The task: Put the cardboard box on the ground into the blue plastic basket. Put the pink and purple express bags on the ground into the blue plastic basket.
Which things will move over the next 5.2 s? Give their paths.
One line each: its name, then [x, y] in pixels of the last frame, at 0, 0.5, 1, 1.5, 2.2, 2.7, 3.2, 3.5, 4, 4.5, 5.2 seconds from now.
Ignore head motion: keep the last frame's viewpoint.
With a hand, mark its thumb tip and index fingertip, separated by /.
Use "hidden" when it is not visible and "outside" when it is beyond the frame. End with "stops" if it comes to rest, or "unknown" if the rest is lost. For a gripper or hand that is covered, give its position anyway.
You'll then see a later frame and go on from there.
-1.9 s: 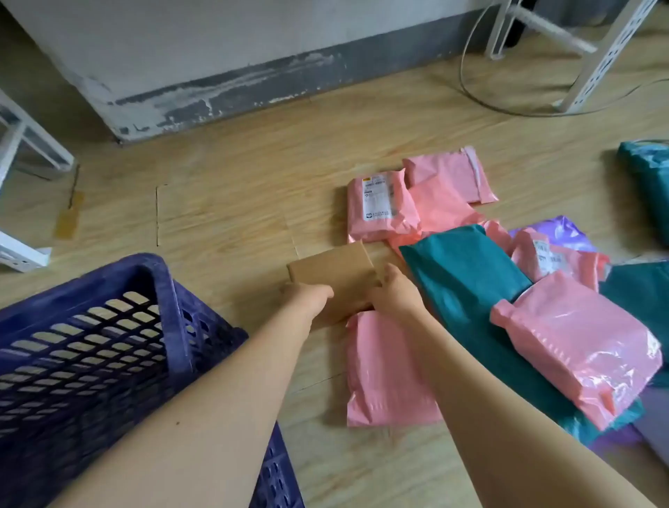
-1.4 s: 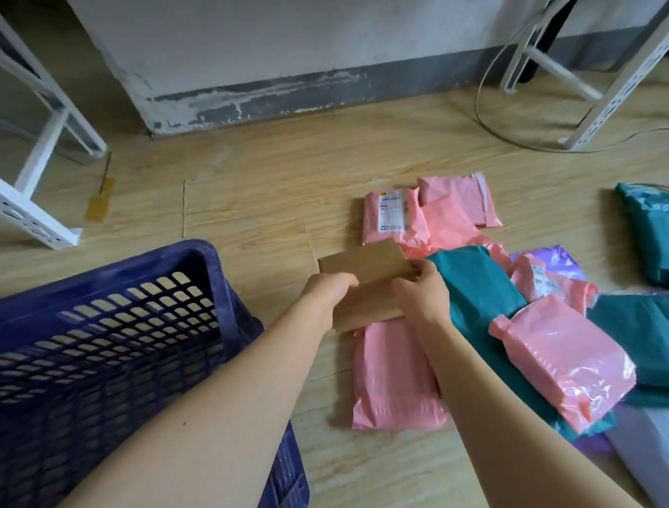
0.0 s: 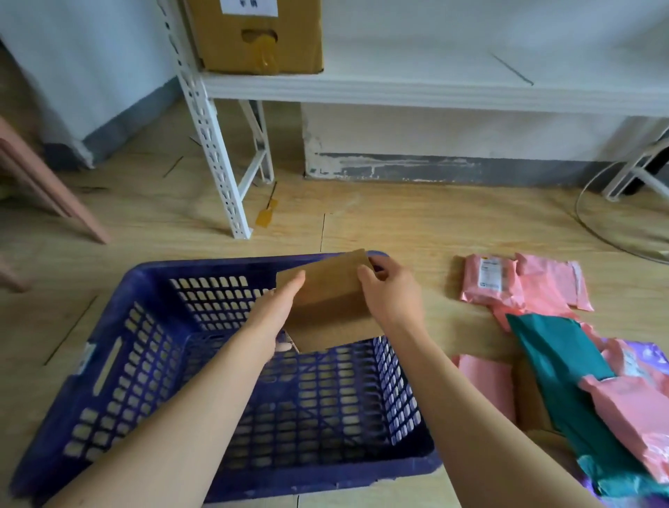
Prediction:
small cardboard box with white label: [329, 301] [321, 327] [335, 333] [326, 340] [344, 327] [341, 328] [330, 328] stops
pink express bag: [632, 421] [632, 421] [632, 421] [632, 421] [632, 421] [632, 421] [632, 421] [632, 421] [632, 421] [621, 424] [620, 426]
left hand: [303, 267]/[288, 294] [278, 296]/[280, 316] [309, 317]/[297, 325] [291, 332]/[294, 332] [313, 342]/[303, 320] [314, 326]/[311, 307] [418, 294]/[426, 277] [501, 337]/[512, 322] [583, 408]/[570, 361] [586, 418]/[570, 381] [534, 423]/[526, 392]
right hand: [365, 262]/[364, 256] [361, 296]/[366, 315] [376, 335]/[376, 322] [361, 360]/[361, 335] [355, 344]/[367, 332] [361, 334]/[354, 318] [481, 318]/[460, 302] [561, 359]/[540, 341] [667, 467]/[667, 424] [613, 475]/[606, 458] [611, 443]/[602, 427]

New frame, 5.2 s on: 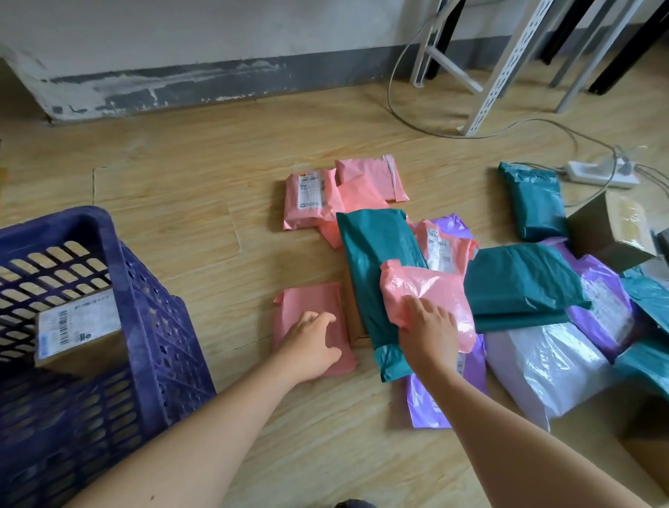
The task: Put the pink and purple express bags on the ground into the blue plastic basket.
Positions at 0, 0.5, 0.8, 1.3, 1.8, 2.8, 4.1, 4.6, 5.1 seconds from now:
pink express bag: [429, 302] [369, 316] [367, 340] [366, 338] [358, 340] [196, 253] outside outside outside
purple express bag: [439, 393] [439, 393] [439, 393] [439, 393] [439, 389] [308, 205] outside outside [7, 427]
left hand: [340, 343]/[335, 311] [361, 341]/[345, 309] [382, 339]/[365, 328] [387, 330]/[353, 323] [373, 328]/[343, 320] [107, 232]/[129, 229] outside outside outside
right hand: [411, 328]/[407, 314] [413, 270]/[394, 277] [417, 307]/[416, 312] [450, 384]/[454, 370] [468, 378]/[467, 380] [367, 178]/[361, 182] outside outside [43, 445]/outside

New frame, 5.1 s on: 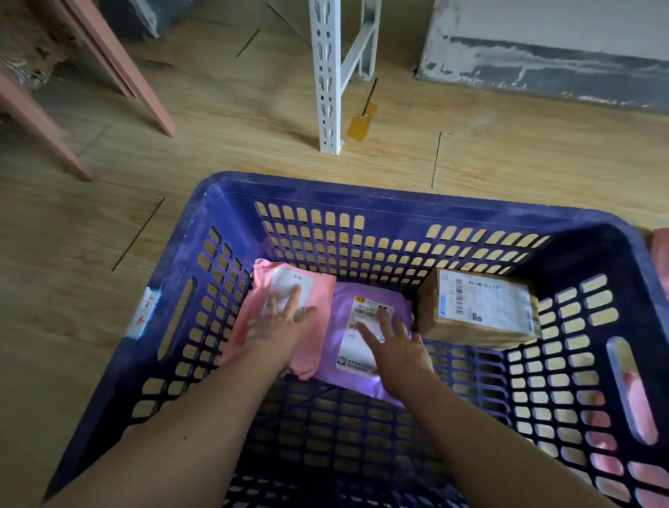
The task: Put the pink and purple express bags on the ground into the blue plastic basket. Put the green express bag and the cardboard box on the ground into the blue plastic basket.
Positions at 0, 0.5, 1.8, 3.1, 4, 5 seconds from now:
pink express bag: [280, 317] [280, 317] [275, 301] stops
purple express bag: [361, 337] [364, 327] [377, 338] stops
left hand: [276, 361]/[313, 299] [277, 345]/[314, 298] [633, 331]/[644, 316] outside outside outside
right hand: [384, 374]/[360, 317] [376, 368]/[349, 315] outside outside outside outside

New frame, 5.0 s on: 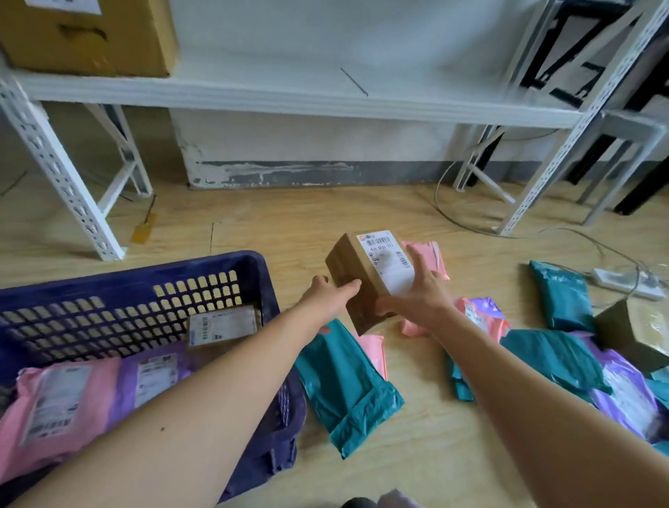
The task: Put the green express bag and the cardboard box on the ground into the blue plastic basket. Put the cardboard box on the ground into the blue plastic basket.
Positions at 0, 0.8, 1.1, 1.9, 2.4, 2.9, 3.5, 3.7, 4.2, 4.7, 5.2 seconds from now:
cardboard box with large white label: [371, 278] [197, 304] [191, 381] [219, 378] [226, 373] stops
left hand: [357, 276]/[326, 276] [195, 307]/[190, 295] [177, 373]/[183, 354] [210, 387]/[187, 401] [208, 375]/[173, 353] [199, 378]/[198, 353] [203, 309]/[203, 288] [236, 282]/[243, 266] [362, 299]/[374, 293] [396, 372]/[406, 353] [438, 375]/[443, 353]
right hand: [376, 308]/[406, 245] [213, 280]/[236, 229] [208, 314]/[214, 320] [241, 370]/[250, 351] [243, 392]/[251, 387] [244, 386]/[254, 385] [233, 326]/[225, 333] [266, 305]/[249, 310] [416, 326]/[404, 326] [447, 365]/[437, 368] [459, 374]/[449, 379]

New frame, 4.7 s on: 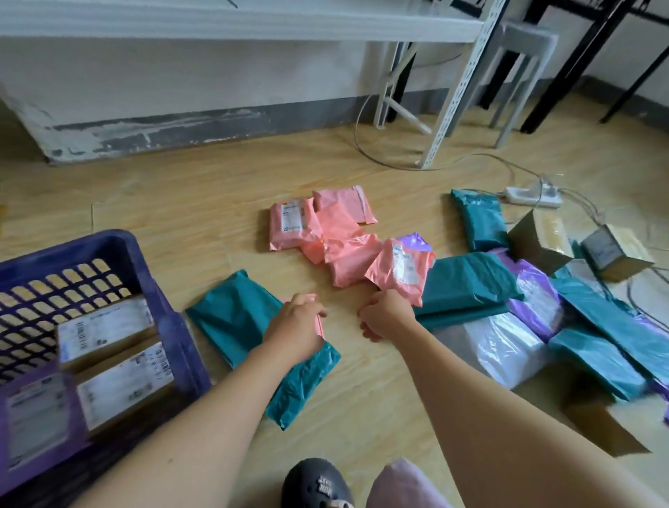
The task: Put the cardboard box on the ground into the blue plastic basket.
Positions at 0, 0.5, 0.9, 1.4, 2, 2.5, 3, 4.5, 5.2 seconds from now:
taped brown cardboard box: [617, 421] [617, 421] [617, 421] [617, 421] [591, 412] [550, 421] [467, 322] [72, 412] [114, 438]
left hand: [317, 333]/[327, 309] [362, 325]/[366, 300] [486, 358]/[491, 333] [568, 389]/[577, 375] [551, 388]/[557, 373] [521, 373]/[515, 347] [454, 285]/[402, 252] outside [64, 433]/[40, 444]
right hand: [369, 313]/[359, 319] [384, 318]/[376, 325] [539, 355]/[523, 355] [620, 400]/[627, 395] [574, 399]/[617, 404] [574, 400]/[575, 414] [539, 278]/[524, 308] [86, 321]/[116, 333] [112, 399]/[128, 394]

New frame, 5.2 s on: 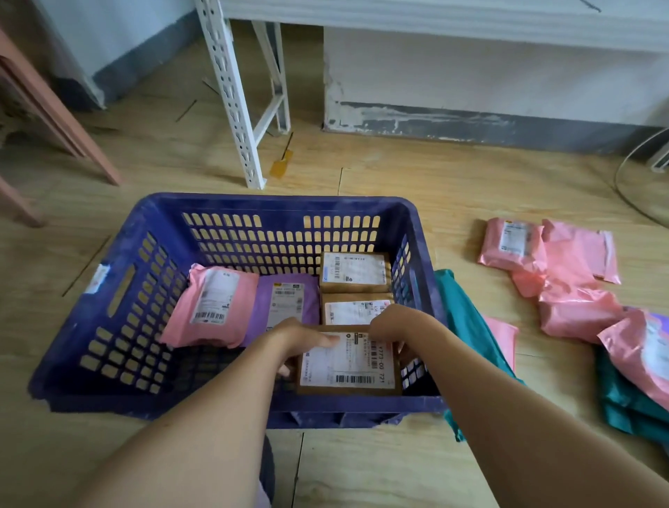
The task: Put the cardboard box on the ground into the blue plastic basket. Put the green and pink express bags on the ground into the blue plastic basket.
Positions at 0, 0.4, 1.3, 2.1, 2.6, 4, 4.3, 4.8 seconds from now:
taped brown cardboard box: [348, 359] [348, 361] [344, 357] [359, 369] [356, 373] [395, 359] stops
left hand: [341, 338]/[311, 334] [321, 312]/[296, 324] [329, 326]/[318, 340] [334, 352]/[326, 340] [325, 371]/[319, 374] [456, 259]/[462, 255] [499, 311]/[506, 304] [508, 336]/[511, 320]
right hand: [378, 333]/[378, 334] [386, 322]/[388, 335] [370, 324]/[374, 317] [378, 373]/[382, 337] [384, 347]/[380, 331] [525, 292]/[506, 285] [532, 354]/[527, 340] [502, 396]/[526, 361]

